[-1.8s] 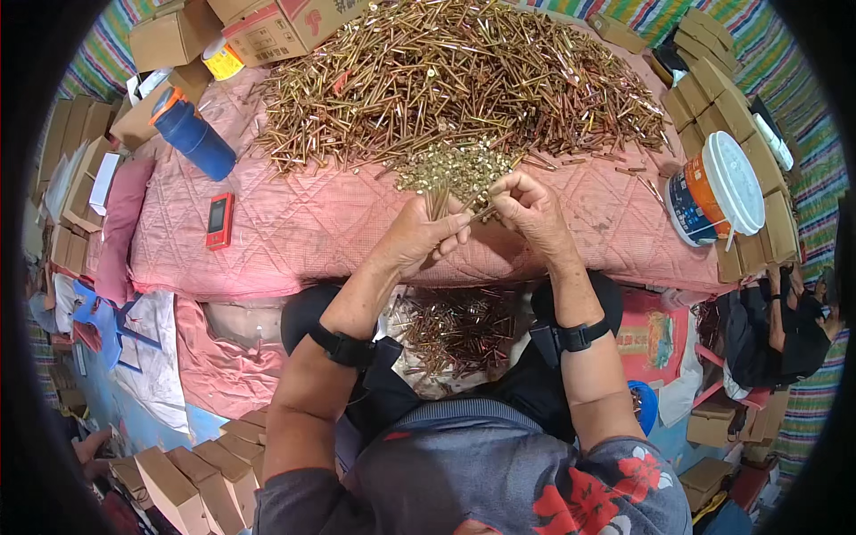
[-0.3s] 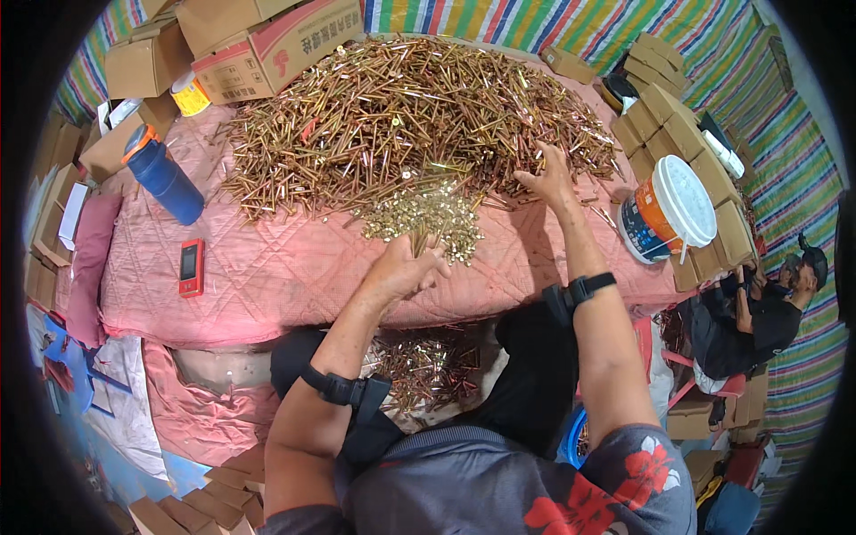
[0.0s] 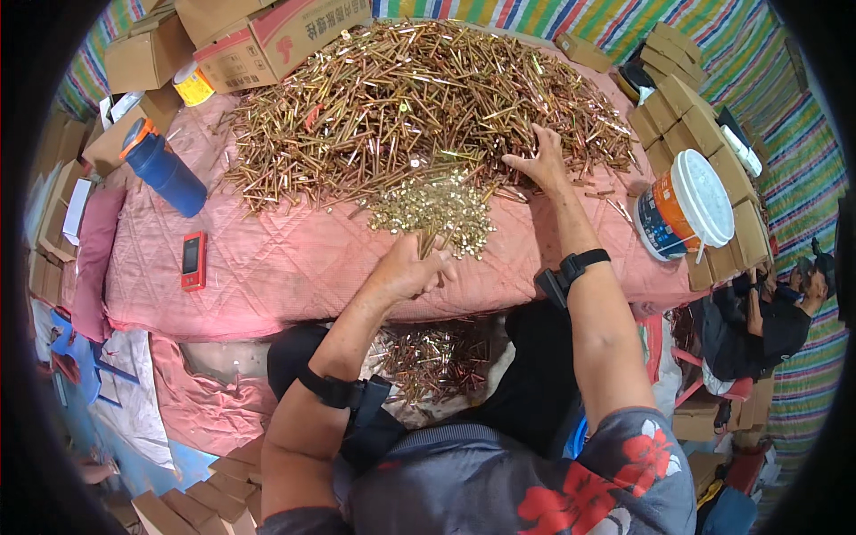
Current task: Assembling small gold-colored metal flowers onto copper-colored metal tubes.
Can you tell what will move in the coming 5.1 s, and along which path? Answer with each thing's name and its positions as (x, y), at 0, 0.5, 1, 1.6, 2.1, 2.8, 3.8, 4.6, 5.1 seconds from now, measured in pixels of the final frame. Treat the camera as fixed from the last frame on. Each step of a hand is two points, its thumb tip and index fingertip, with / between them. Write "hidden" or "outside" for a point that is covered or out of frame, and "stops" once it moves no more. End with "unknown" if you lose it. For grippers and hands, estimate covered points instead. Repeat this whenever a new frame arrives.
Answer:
bundle of copper-colored metal rods: (427, 243) (445, 241) (431, 246) (428, 255) (413, 261) (421, 268) (402, 251) (410, 257) (418, 266)
copper-colored metal tube: hidden hidden hidden (511, 278) (473, 252) (466, 268) hidden (456, 257) (463, 268)
left hand: (452, 253)/(449, 260) (468, 255)/(467, 262) (459, 259)/(457, 262) (455, 270)/(454, 273) (443, 273)/(442, 271) (436, 281)/(433, 281) (430, 258)/(432, 252) (443, 266)/(444, 265) (449, 279)/(450, 279)
right hand: (506, 158)/(535, 124) (499, 200)/(508, 175) (506, 229)/(505, 201) (511, 288)/(515, 275) (492, 259)/(486, 252) (490, 266)/(485, 259) (497, 250)/(494, 248) (484, 252)/(483, 244) (483, 257)/(479, 249)

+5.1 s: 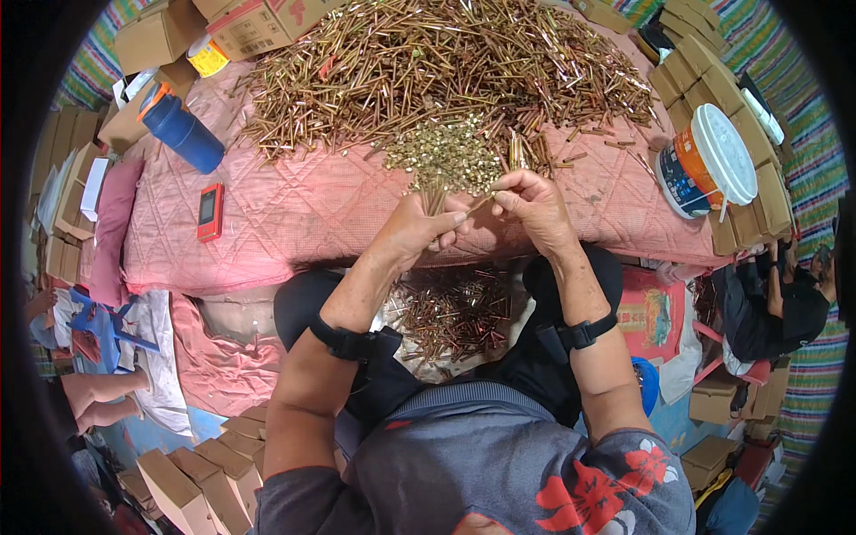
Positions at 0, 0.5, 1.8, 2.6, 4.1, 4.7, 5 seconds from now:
bundle of copper-colored metal rods: (432, 202) (429, 202) (443, 224) (428, 194) (419, 181) (421, 185) (430, 189)
copper-colored metal tube: (479, 205) (476, 205) (481, 236) hidden hidden hidden hidden
left hand: (464, 215)/(466, 216) (462, 216)/(460, 217) (471, 242)/(471, 243) (448, 204)/(453, 202) (444, 188)/(445, 195) (447, 191)/(445, 188) (453, 197)/(452, 194)
right hand: (499, 193)/(495, 186) (491, 196)/(492, 197) (489, 221)/(494, 224) (514, 165)/(512, 155) (488, 188)/(487, 184) (488, 184)/(488, 181) (492, 180)/(487, 173)

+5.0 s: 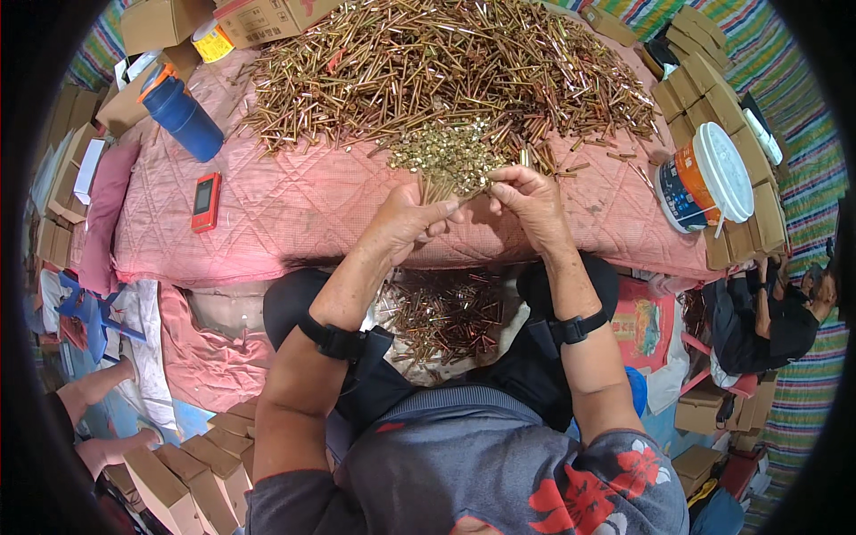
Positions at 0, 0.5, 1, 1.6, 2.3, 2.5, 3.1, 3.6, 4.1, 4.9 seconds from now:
copper-colored metal tube: hidden hidden hidden hidden hidden hidden hidden (524, 171) (494, 180) (473, 200)
left hand: (457, 200)/(456, 198) (458, 209)/(459, 206) (458, 216)/(462, 211) (462, 212)/(464, 213) (462, 208)/(462, 211) (461, 211)/(461, 215) (455, 205)/(459, 207) (447, 198)/(451, 190) (453, 203)/(453, 202) (446, 214)/(445, 210)
right hand: (496, 185)/(491, 178) (494, 196)/(489, 188) (491, 201)/(487, 192) (495, 201)/(493, 192) (490, 197)/(490, 197) (490, 198)/(488, 197) (538, 162)/(541, 164) (526, 181)/(530, 170) (500, 183)/(501, 177) (491, 198)/(492, 195)

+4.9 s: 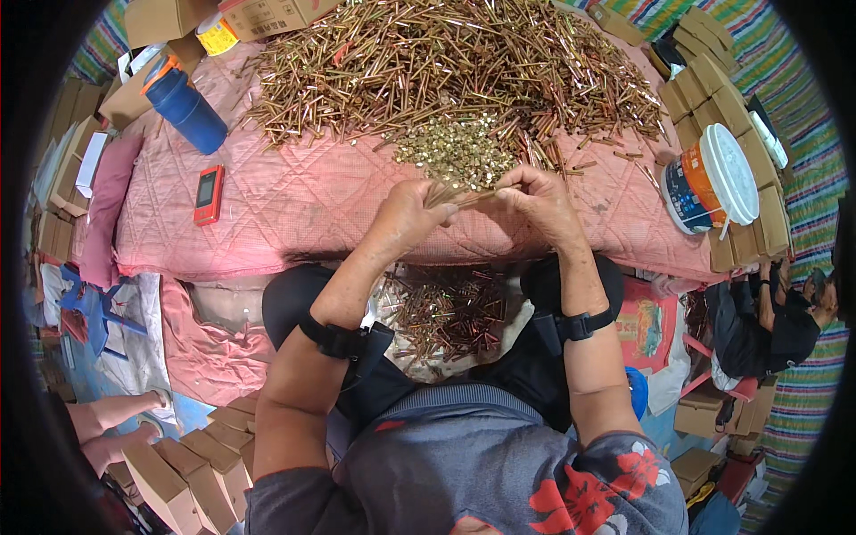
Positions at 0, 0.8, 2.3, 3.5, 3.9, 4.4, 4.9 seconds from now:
bundle of copper-colored metal rods: (439, 195) (411, 174) (432, 190) (433, 193) (437, 195) (433, 189) (423, 180)
left hand: (452, 210)/(451, 206) (441, 175)/(440, 175) (459, 202)/(458, 203) (461, 203)/(460, 205) (464, 207)/(463, 207) (459, 194)/(465, 202) (444, 188)/(454, 183)
right hand: (498, 194)/(498, 191) (488, 194)/(483, 186) (495, 187)/(490, 178) (490, 190)/(491, 190) (491, 192)/(494, 195) (552, 160)/(551, 164) (526, 178)/(530, 165)

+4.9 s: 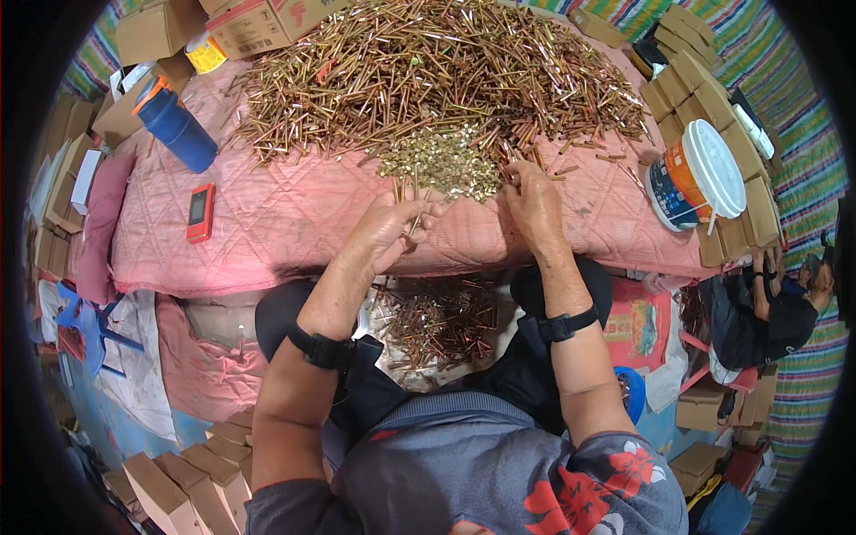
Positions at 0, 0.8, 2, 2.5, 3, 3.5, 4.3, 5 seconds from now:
bundle of copper-colored metal rods: (407, 193) (420, 204) (425, 207) (400, 193) (415, 201) (419, 205) stops
copper-colored metal tube: (507, 175) (492, 185) (458, 202) (460, 201) (462, 199) (462, 204) (462, 212) (464, 213)
left hand: (427, 200)/(437, 194) (444, 210)/(447, 212) (455, 214)/(457, 215) (433, 193)/(435, 198) (445, 209)/(445, 212) (451, 214)/(452, 215) (451, 224)/(454, 220) (449, 221)/(454, 223)
right hand: (509, 186)/(512, 173) (500, 182)/(498, 178) (469, 208)/(468, 207) (489, 206)/(487, 198) (491, 191)/(490, 189) (482, 197)/(480, 193) (477, 206)/(479, 206) (481, 208)/(479, 207)

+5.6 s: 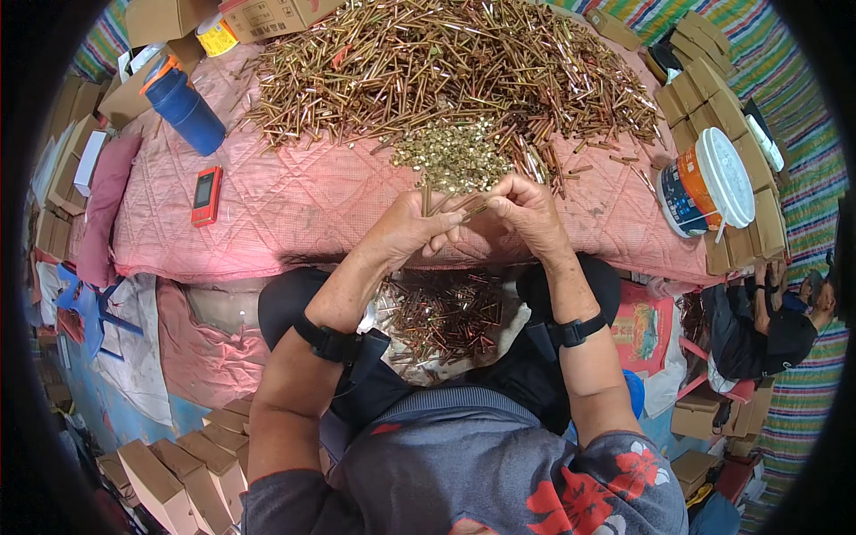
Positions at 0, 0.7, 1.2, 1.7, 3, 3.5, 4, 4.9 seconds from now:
bundle of copper-colored metal rods: (433, 202) (436, 204) (439, 206) (429, 192) (437, 205) (418, 183) (453, 182) (416, 193)
copper-colored metal tube: hidden hidden hidden (531, 169) (481, 201) hidden hidden hidden
left hand: (464, 214)/(461, 221) (468, 214)/(462, 221) (469, 217)/(473, 223) (457, 202)/(463, 202) (454, 219)/(451, 216) (447, 188)/(448, 188) (477, 193)/(471, 196) (448, 196)/(448, 198)
right hand: (489, 200)/(488, 200) (490, 200)/(493, 204) (537, 165)/(539, 172) (529, 176)/(536, 166) (505, 188)/(503, 192) (496, 189)/(494, 183) (509, 190)/(501, 182) (492, 179)/(489, 172)

